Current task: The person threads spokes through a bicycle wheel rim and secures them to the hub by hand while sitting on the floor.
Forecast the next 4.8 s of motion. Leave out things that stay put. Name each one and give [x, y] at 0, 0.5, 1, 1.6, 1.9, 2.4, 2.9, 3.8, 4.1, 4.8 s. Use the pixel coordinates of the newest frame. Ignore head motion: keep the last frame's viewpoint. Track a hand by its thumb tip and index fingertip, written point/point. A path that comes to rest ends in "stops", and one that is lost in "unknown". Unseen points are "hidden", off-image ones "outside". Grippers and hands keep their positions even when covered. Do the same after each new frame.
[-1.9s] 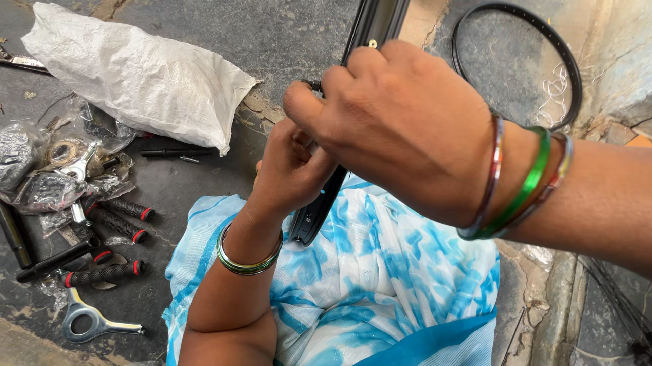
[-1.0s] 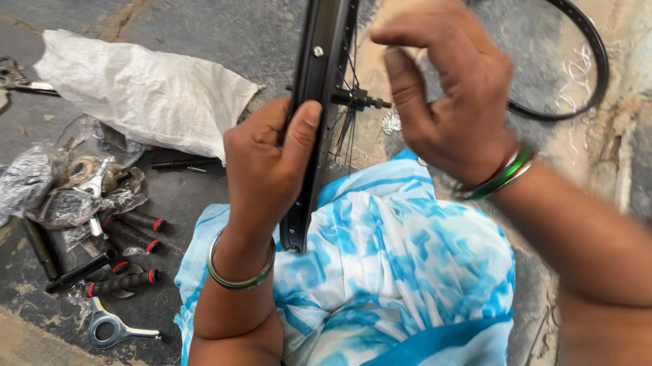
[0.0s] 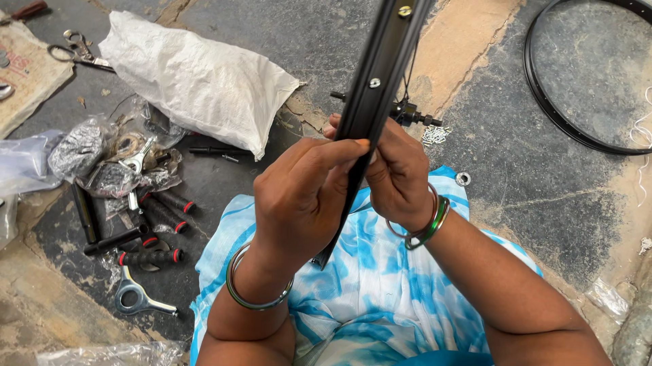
black spoked bicycle wheel: [371, 107] [373, 109] [375, 109] [365, 114] [365, 113] [359, 110] [370, 106] [347, 99] [363, 107] [368, 102]
left hand: [352, 151]/[352, 140] [355, 152]/[349, 144] [344, 175]/[312, 133] [338, 200]/[333, 203] [334, 201]/[333, 197] [330, 197]/[335, 180] [329, 189]/[340, 164] [284, 191]/[288, 172] [279, 211]/[280, 194] [328, 168]/[347, 142]
right hand: [360, 151]/[345, 130] [355, 154]/[365, 140] [361, 144]/[379, 143] [358, 138]/[351, 128] [357, 127]/[376, 131] [360, 104]/[346, 91] [385, 78]/[399, 87] [442, 136]/[441, 134] [420, 146]/[422, 143] [467, 106]/[467, 99]

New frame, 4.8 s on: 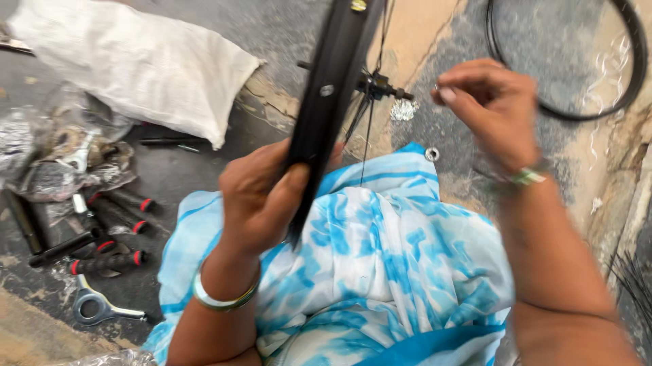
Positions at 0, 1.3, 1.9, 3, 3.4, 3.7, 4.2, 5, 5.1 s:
black spoked bicycle wheel: [341, 91] [340, 113] [325, 115] [326, 85] stops
left hand: [300, 166]/[320, 136] [327, 159]/[321, 153] [297, 168]/[292, 141] [300, 154]/[286, 139] [290, 148]/[294, 131] [300, 153]/[293, 137] [278, 149]/[289, 133] [274, 151]/[249, 142] [274, 151]/[249, 141]
right hand: [443, 93]/[443, 85] [293, 169]/[281, 145] [266, 174]/[238, 135] [298, 145]/[307, 136] [305, 142]/[294, 126] [290, 145]/[308, 139] [297, 139]/[292, 132] [293, 141]/[305, 139] [288, 136]/[305, 136]

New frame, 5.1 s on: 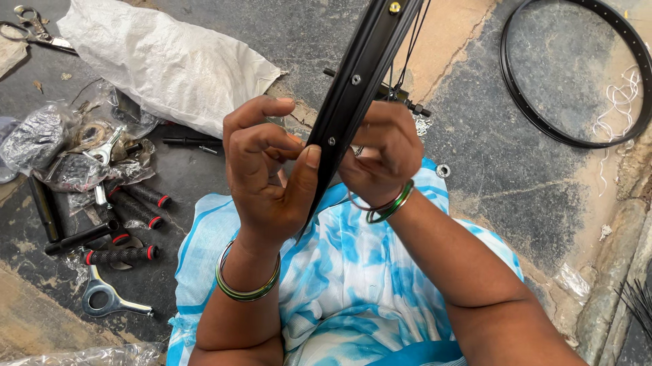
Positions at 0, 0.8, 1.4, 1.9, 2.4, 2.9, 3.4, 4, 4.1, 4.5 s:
black spoked bicycle wheel: [362, 91] [350, 86] [355, 90] [358, 84] [353, 89] [333, 89] [331, 84] [353, 87] [355, 87] [365, 90]
left hand: [312, 147]/[291, 136] [318, 176]/[280, 100] [310, 94]/[277, 39] [311, 110]/[313, 84] [338, 124]/[317, 115] [347, 135]/[319, 125] [339, 123]/[310, 116] [338, 131]/[322, 132] [338, 131]/[325, 129] [350, 152]/[341, 131]
right hand: [324, 135]/[341, 135] [322, 62]/[334, 44] [355, 166]/[358, 146] [366, 137]/[355, 84] [340, 159]/[343, 118] [359, 114]/[365, 106] [348, 141]/[353, 127] [361, 112]/[364, 107] [360, 114]/[363, 109] [392, 101]/[385, 97]

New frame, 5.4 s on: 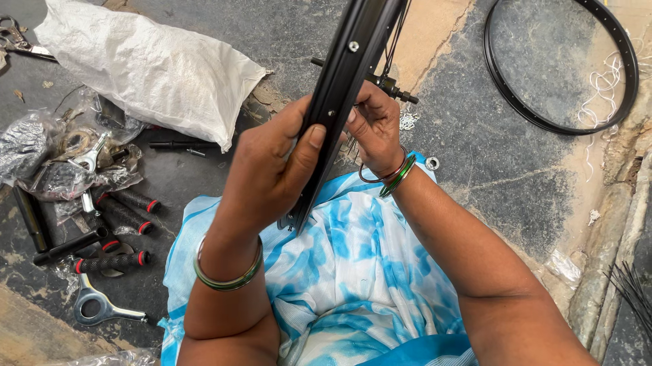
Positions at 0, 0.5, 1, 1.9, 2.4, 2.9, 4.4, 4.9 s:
black spoked bicycle wheel: [344, 86] [336, 90] [338, 96] [333, 101] [328, 75] [365, 86] [330, 97] [329, 88]
left hand: [316, 125]/[326, 99] [306, 125]/[322, 95] [287, 126]/[302, 113] [263, 173]/[279, 205] [297, 151]/[300, 151] [339, 147]/[349, 116] [317, 142]/[313, 129] [315, 127]/[300, 101]
right hand: [345, 111]/[341, 108] [335, 111]/[330, 102] [474, 119]/[470, 115] [407, 131]/[411, 129] [427, 113]/[429, 113] [412, 122]/[401, 113] [287, 137]/[292, 120] [350, 115]/[337, 103]

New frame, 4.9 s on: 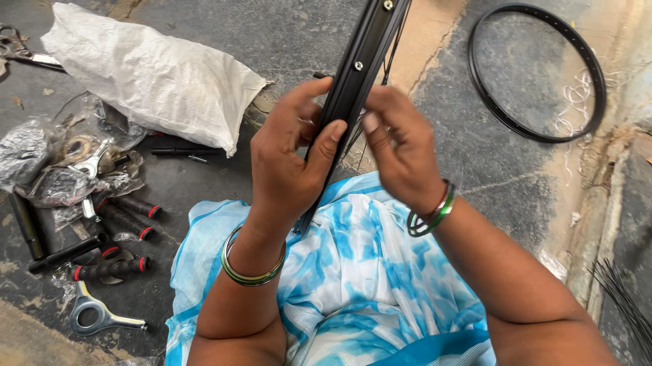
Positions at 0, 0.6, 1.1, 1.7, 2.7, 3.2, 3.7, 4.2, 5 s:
black spoked bicycle wheel: [354, 86] [363, 88] [360, 88] [353, 85] [345, 80] [352, 74] [349, 76] [342, 92] [331, 92]
left hand: [341, 122]/[326, 97] [348, 127]/[339, 115] [328, 124]/[333, 105] [322, 117]/[324, 108] [294, 122]/[306, 96] [331, 144]/[339, 121] [329, 136]/[347, 113] [311, 128]/[324, 112] [293, 144]/[292, 139]
right hand: [370, 113]/[358, 102] [339, 126]/[356, 119] [340, 124]/[339, 116] [338, 119]/[333, 107] [341, 68]/[343, 63] [361, 26]/[370, 29] [365, 23]/[361, 16] [438, 60]/[440, 68] [388, 148]/[390, 148]

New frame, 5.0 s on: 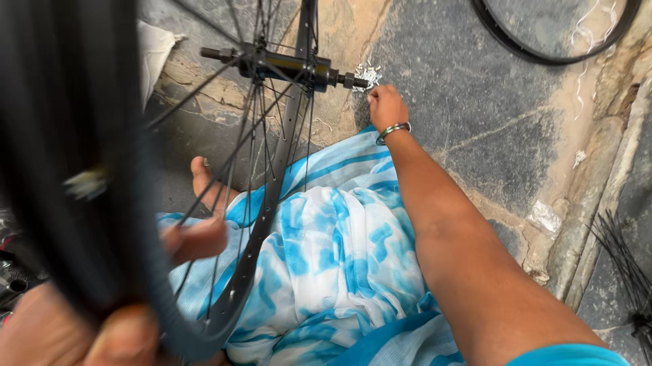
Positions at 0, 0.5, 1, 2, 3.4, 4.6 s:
black spoked bicycle wheel: [224, 102] [236, 142] [225, 202] [248, 197] [194, 167] [229, 156]
left hand: [155, 236]/[174, 197] [217, 236]/[231, 173] [247, 221]/[262, 165] [264, 229]/[264, 224] [154, 257]/[118, 262] [187, 241]/[164, 243]
right hand: [370, 96]/[373, 96] [402, 137]/[395, 129] [189, 279]/[74, 240] [197, 300]/[101, 253] [181, 235]/[159, 225] [199, 238]/[207, 212]

